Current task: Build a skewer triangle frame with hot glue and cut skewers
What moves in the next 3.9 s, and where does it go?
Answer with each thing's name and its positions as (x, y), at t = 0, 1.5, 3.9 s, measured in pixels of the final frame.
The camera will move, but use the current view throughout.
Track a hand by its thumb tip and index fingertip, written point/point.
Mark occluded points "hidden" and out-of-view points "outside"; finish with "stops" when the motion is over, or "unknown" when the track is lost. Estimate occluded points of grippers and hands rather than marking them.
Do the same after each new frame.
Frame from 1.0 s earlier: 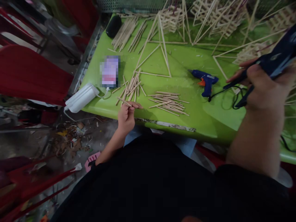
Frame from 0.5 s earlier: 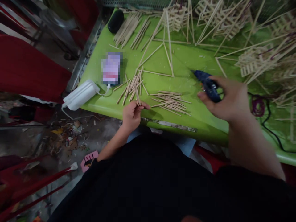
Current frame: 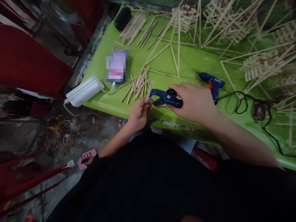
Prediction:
dark blue cutting pliers: (168, 98) (161, 107) (250, 67)
short wooden skewer: (149, 93) (160, 92) hidden
left hand: (148, 104)/(153, 103) (152, 110)/(150, 116) (168, 104)/(165, 106)
right hand: (169, 104)/(168, 90) (162, 111)/(164, 109) (230, 82)/(233, 85)

